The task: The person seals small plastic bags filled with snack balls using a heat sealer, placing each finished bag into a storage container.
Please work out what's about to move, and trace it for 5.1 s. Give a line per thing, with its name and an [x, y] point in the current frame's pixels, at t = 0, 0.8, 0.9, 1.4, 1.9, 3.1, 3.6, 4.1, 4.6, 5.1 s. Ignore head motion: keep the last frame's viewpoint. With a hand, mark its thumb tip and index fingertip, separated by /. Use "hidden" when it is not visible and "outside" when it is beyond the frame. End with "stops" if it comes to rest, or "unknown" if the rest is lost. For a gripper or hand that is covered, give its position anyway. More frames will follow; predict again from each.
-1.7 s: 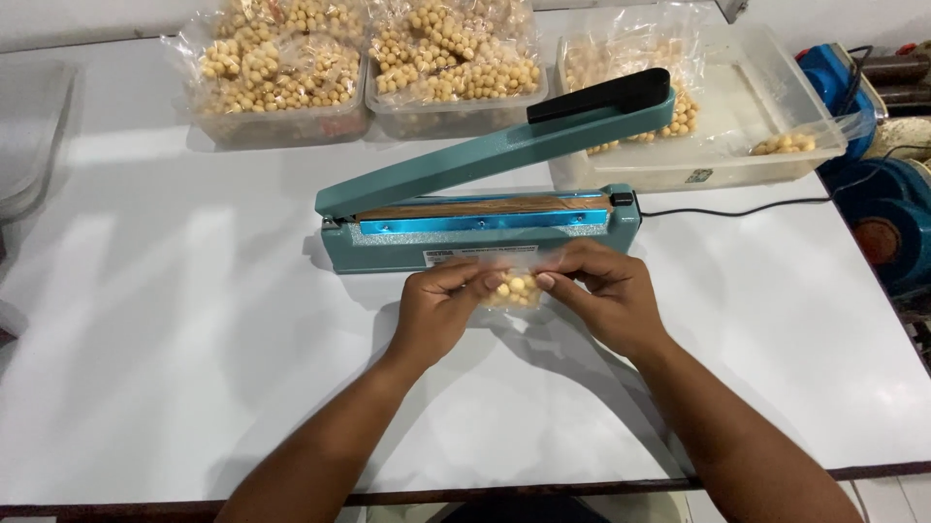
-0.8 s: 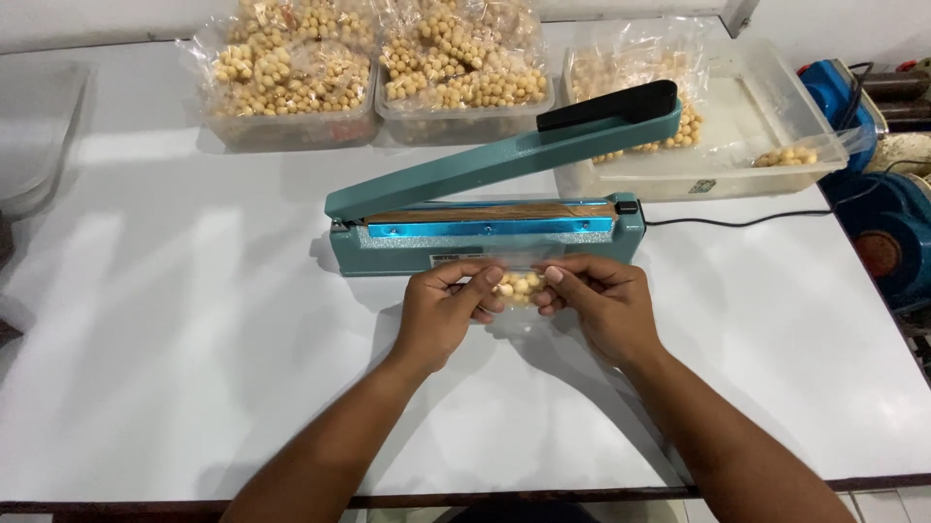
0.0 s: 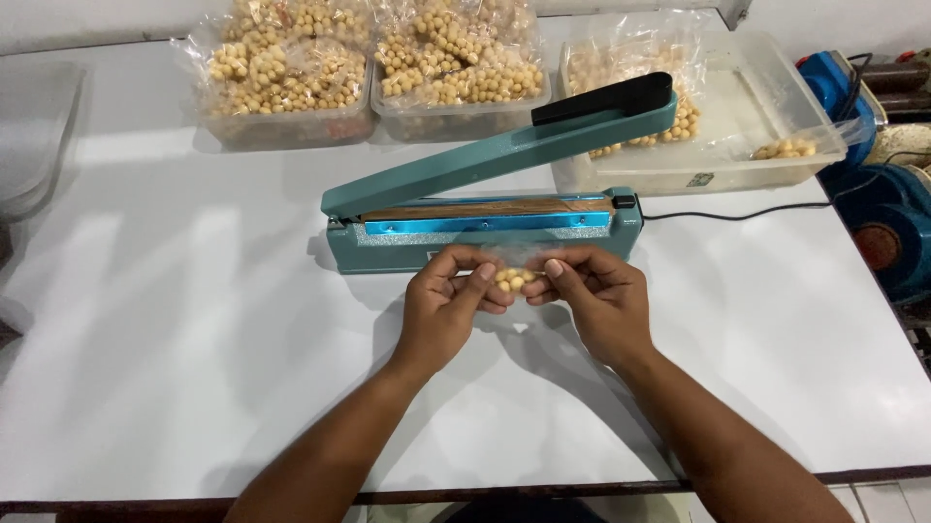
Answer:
small clear bag of snack balls: [514, 276] [500, 236] [495, 226] [494, 248] [494, 263] [502, 265] [510, 270] [509, 269] [502, 266] [469, 239]
left hand: [487, 267]/[494, 262] [459, 222]/[475, 211] [465, 214]/[477, 204] [455, 229]/[471, 239] [455, 225]/[467, 244] [462, 246]/[453, 226] [517, 306]/[510, 271] [520, 301]/[507, 278] [510, 294]/[499, 283] [477, 251]/[471, 261]
right hand: [552, 263]/[540, 254] [534, 218]/[528, 208] [529, 211]/[523, 197] [527, 228]/[520, 224] [530, 229]/[521, 241] [548, 222]/[542, 238] [551, 220]/[545, 241] [547, 220]/[544, 241] [561, 217]/[553, 230] [549, 226]/[542, 232]

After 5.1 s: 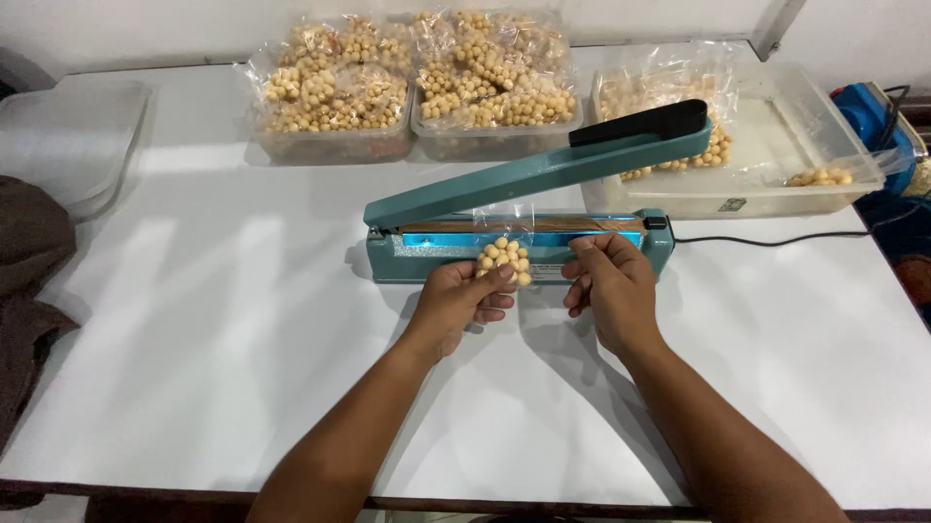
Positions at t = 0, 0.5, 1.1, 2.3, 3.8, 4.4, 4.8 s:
small clear bag of snack balls: [503, 253] [485, 249] [479, 249] [490, 257] [476, 247] stops
teal heat sealer lever with black handle: [541, 171] [541, 171] [541, 171] [540, 175] [541, 175] [539, 184] [532, 199]
left hand: [511, 265]/[504, 275] [492, 251]/[488, 270] [486, 250]/[482, 271] [496, 262]/[498, 278] [478, 248]/[482, 264] stops
right hand: [582, 243]/[575, 248] [572, 247]/[567, 251] [571, 245]/[579, 236] [548, 158]/[578, 104] [554, 137]/[596, 131] [561, 147]/[598, 144] [570, 165]/[601, 168]

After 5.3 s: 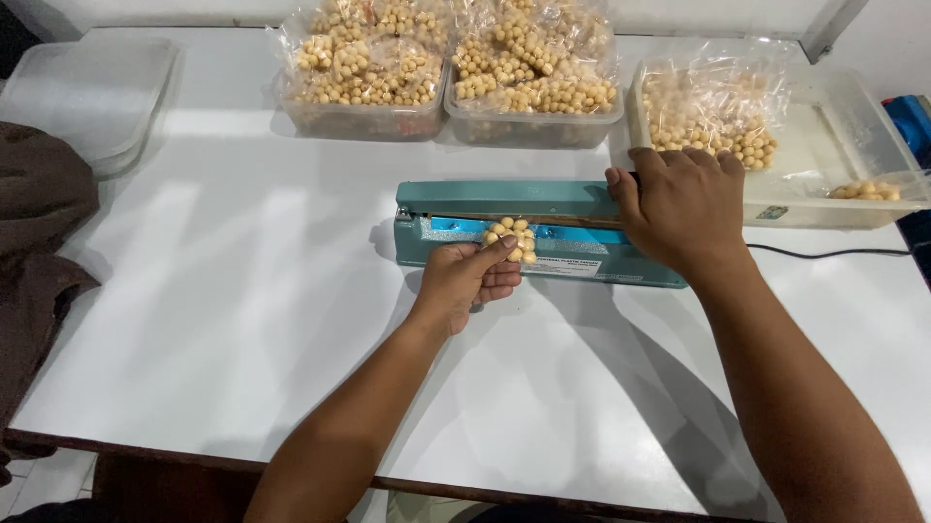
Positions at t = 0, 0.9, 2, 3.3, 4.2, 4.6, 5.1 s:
left hand: [516, 236]/[510, 259] [520, 242]/[510, 262] [519, 241]/[511, 263] [546, 278]/[513, 175] stops
right hand: [622, 171]/[638, 157] [622, 181]/[636, 167] [620, 186]/[628, 168] [602, 188]/[624, 150] stops

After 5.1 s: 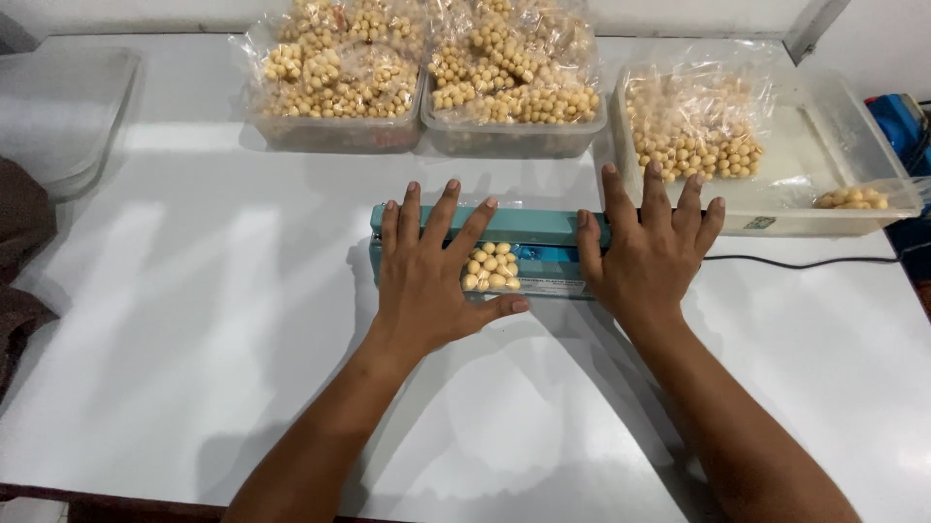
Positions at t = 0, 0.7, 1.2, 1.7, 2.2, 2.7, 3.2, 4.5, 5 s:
small clear bag of snack balls: [492, 264] [492, 264] [492, 264] [492, 264] [492, 264] [490, 264] [493, 260] [505, 274] [522, 293]
teal heat sealer lever with black handle: [531, 225] [531, 225] [534, 226] [539, 220] [555, 192] [568, 183] stops
left hand: [532, 313]/[492, 200] [531, 314]/[490, 201] [532, 314]/[487, 202] [528, 312]/[480, 204] [520, 306]/[463, 195] [490, 285]/[443, 240] [474, 260]/[475, 305] [505, 317]/[484, 275] [525, 325]/[513, 293]
right hand: [585, 212]/[608, 167] [586, 213]/[609, 170] [588, 209]/[611, 168] [587, 202]/[613, 161] [583, 164]/[614, 111] [555, 240]/[586, 225] [501, 255]/[505, 283] [520, 307]/[528, 279] [543, 316]/[544, 299]

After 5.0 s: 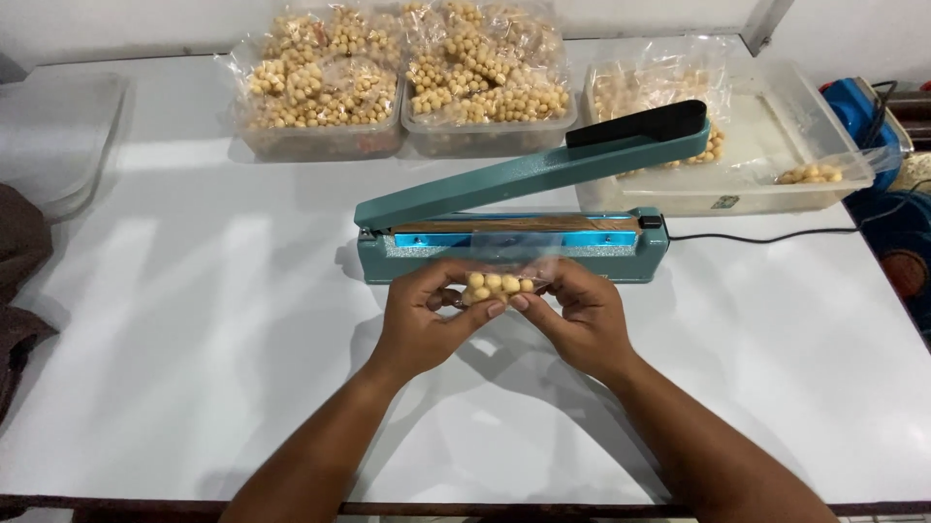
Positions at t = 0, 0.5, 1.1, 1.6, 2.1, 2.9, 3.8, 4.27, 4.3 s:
small clear bag of snack balls: [502, 278] [503, 276] [485, 280] [494, 292] [516, 283] [513, 283] [489, 300] [509, 331] [507, 333]
left hand: [503, 303]/[491, 274] [501, 302]/[489, 277] [464, 278]/[474, 286] [476, 287]/[478, 278] [505, 296]/[497, 282] [502, 292]/[499, 285] [492, 289]/[492, 283] [503, 311]/[511, 311] [502, 313]/[511, 312]
right hand: [519, 294]/[520, 278] [516, 298]/[518, 275] [537, 293]/[533, 307] [533, 294]/[542, 289] [514, 294]/[519, 277] [508, 295]/[517, 285] [534, 280]/[533, 276] [513, 318]/[526, 306] [511, 322]/[525, 307]

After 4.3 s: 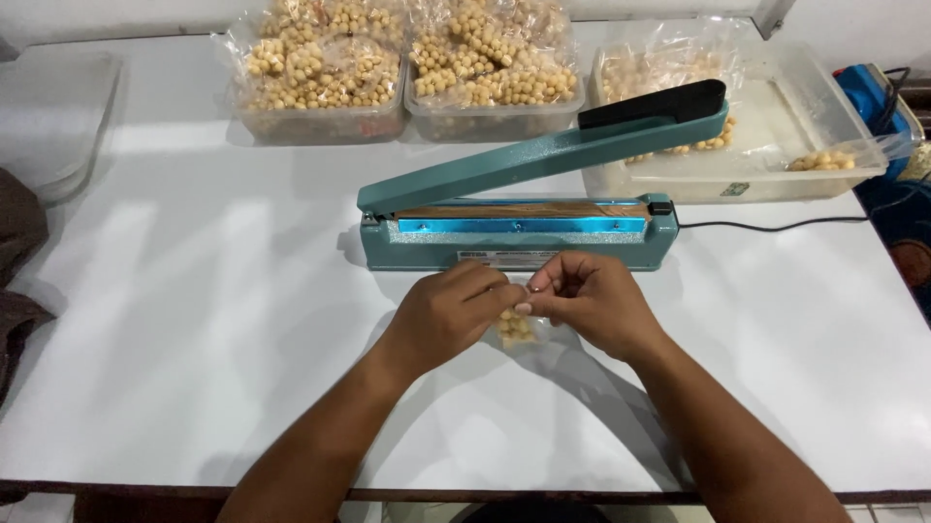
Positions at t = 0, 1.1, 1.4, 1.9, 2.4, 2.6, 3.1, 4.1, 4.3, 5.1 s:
small clear bag of snack balls: [515, 320] [525, 330] [523, 316] [503, 318] [507, 331] [510, 334] [499, 335] [506, 341] [514, 342] [523, 329]
left hand: [511, 299]/[520, 299] [500, 319]/[514, 318] [501, 306]/[502, 310] [499, 297]/[505, 305] [490, 303]/[503, 305] [489, 302]/[510, 303] [490, 309]/[499, 316] [495, 323]/[508, 325] [496, 324]/[512, 324] [508, 329]/[507, 244]
right hand: [519, 309]/[533, 294] [535, 313]/[534, 288] [541, 297]/[540, 288] [547, 295]/[519, 289] [534, 298]/[525, 303] [531, 300]/[525, 306] [536, 300]/[529, 310] [538, 320]/[537, 324] [535, 320]/[534, 327] [547, 305]/[542, 311]

